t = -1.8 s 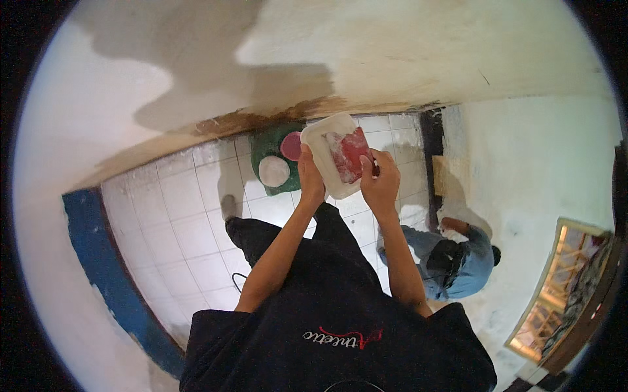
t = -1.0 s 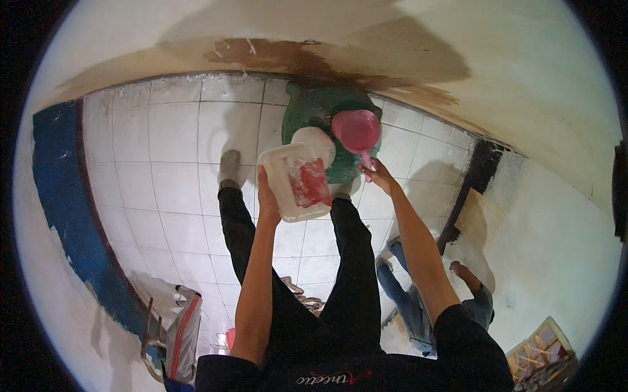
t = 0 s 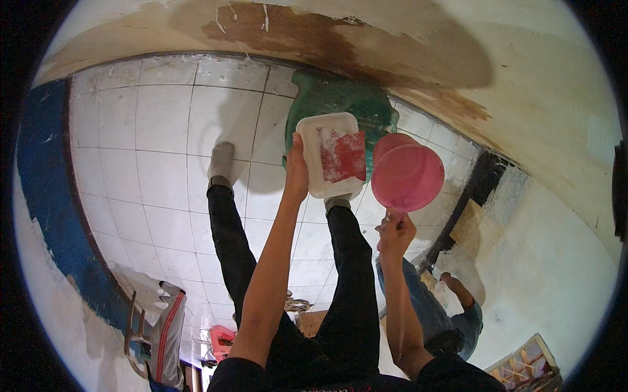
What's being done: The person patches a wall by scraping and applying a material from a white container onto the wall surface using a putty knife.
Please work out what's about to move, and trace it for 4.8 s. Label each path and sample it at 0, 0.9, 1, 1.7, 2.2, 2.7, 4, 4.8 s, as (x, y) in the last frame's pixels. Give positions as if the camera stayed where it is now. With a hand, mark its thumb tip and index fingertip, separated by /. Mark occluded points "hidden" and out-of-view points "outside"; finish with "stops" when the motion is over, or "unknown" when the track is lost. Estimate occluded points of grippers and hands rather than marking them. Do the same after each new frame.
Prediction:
white rectangular plastic container: (330, 155) (334, 164) (334, 165) (336, 166) (296, 181) (297, 201) (350, 215) (415, 265)
red putty scraper: (342, 157) (345, 166) (345, 167) (348, 168) (311, 184) (312, 203) (385, 286) (458, 379)
pink water dipper: (406, 175) (394, 184) (395, 185) (399, 182) (382, 139) (371, 128) (337, 106) (337, 106)
left hand: (291, 136)/(315, 136) (301, 143)/(320, 146) (300, 143)/(321, 146) (304, 145)/(322, 146) (260, 160)/(286, 155) (259, 180)/(283, 176) (286, 165)/(349, 158) (407, 207)/(441, 198)
right hand: (391, 210)/(386, 218) (380, 213)/(375, 222) (380, 213)/(375, 223) (384, 213)/(381, 225) (377, 168)/(380, 172) (374, 154)/(375, 153) (405, 304)/(421, 280) (478, 378)/(478, 374)

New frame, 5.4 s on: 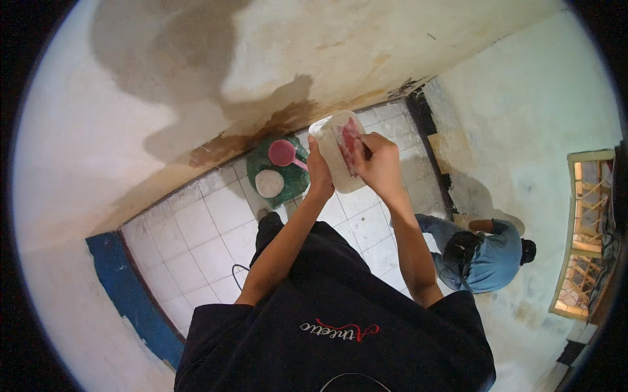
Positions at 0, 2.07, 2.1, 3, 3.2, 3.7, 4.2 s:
white rectangular plastic container: (339, 151) (324, 131) (325, 131) (322, 135) stops
red putty scraper: (349, 146) (340, 114) (339, 118) (314, 134) (327, 130) (325, 131) (318, 137)
left hand: (308, 138)/(330, 133) (289, 124)/(314, 117) (288, 124)/(313, 117) (289, 125)/(314, 121) (288, 127)/(314, 123) stops
right hand: (358, 143)/(362, 145) (340, 135)/(343, 129) (344, 131)/(347, 126) (323, 138)/(324, 135) (333, 134)/(334, 129) (328, 138)/(331, 133) (328, 140)/(330, 135)

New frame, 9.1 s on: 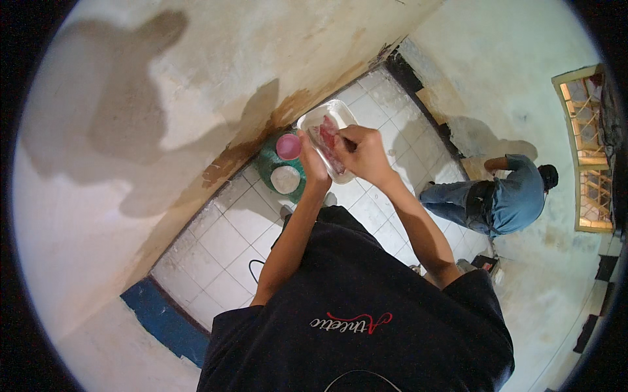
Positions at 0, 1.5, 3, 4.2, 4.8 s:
red putty scraper: (330, 143) (331, 145) (345, 133) (325, 138) (335, 137)
right hand: (339, 139)/(340, 138) (343, 141)/(344, 139) (355, 129)/(357, 127) (335, 150)/(333, 141) (340, 146)/(342, 142)

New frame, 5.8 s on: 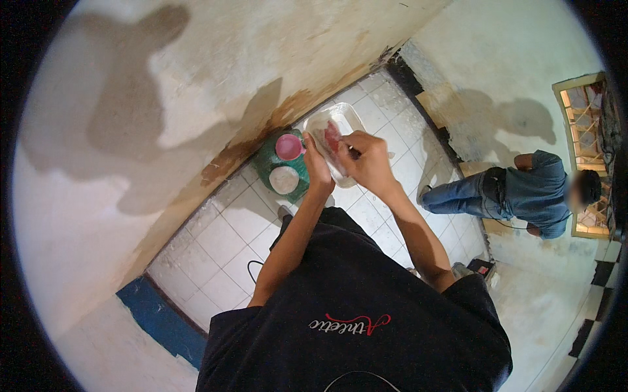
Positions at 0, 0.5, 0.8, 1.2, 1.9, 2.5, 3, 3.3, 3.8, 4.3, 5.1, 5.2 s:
white rectangular plastic container: (334, 143) (334, 146) (332, 145) (336, 148) (344, 153) (347, 155) (346, 155) (347, 152) (342, 151) (334, 147) stops
red putty scraper: (334, 145) (335, 149) (335, 148) (344, 145) (347, 140) (349, 135) (343, 140) (355, 129) (344, 145) (342, 148) (336, 142) (337, 141)
left hand: (302, 134)/(324, 126) (303, 137)/(325, 127) (301, 139)/(323, 127) (301, 138)/(319, 126) (309, 137)/(331, 134) (312, 135)/(332, 134) (313, 132)/(333, 135) (312, 132)/(335, 132) (307, 134)/(330, 132) (303, 135)/(321, 127) (304, 136)/(317, 128) (302, 136)/(314, 128)
right hand: (343, 146)/(342, 142) (348, 143)/(348, 141) (344, 145)/(344, 144) (359, 138)/(359, 137) (348, 140)/(352, 137) (347, 126)/(357, 130) (344, 135)/(349, 131) (352, 122)/(362, 125) (355, 140)/(358, 138) (352, 142)/(351, 143) (341, 145)/(342, 141) (342, 144)/(342, 142)

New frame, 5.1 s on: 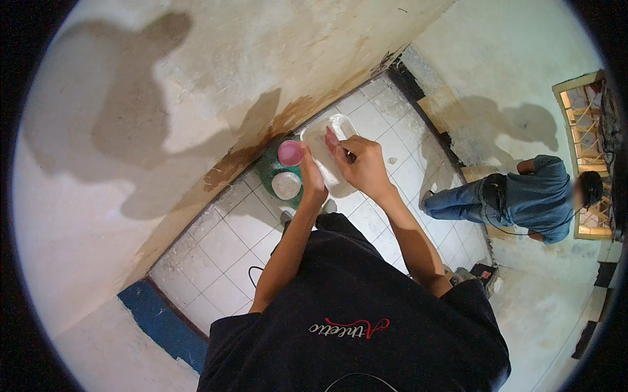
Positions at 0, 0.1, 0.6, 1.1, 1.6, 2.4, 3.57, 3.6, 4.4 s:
white rectangular plastic container: (331, 155) (330, 155) (330, 154) (330, 151) (323, 146) (323, 146) (345, 114) stops
red putty scraper: (335, 148) (335, 147) (339, 144) (343, 148) (328, 148) (304, 151) (372, 90) (375, 86) (355, 93)
left hand: (304, 142)/(316, 134) (302, 142)/(314, 134) (303, 141)/(314, 134) (302, 143)/(315, 135) (290, 153)/(310, 135) (286, 158)/(302, 145) (302, 119)/(318, 105) (302, 119)/(318, 104) (308, 115)/(322, 103)
right hand: (340, 151)/(340, 147) (340, 150)/(340, 148) (345, 148)/(345, 145) (344, 155)/(342, 151) (336, 162)/(337, 147) (315, 177)/(315, 163) (386, 98)/(386, 89) (388, 96)/(388, 88) (371, 99)/(367, 93)

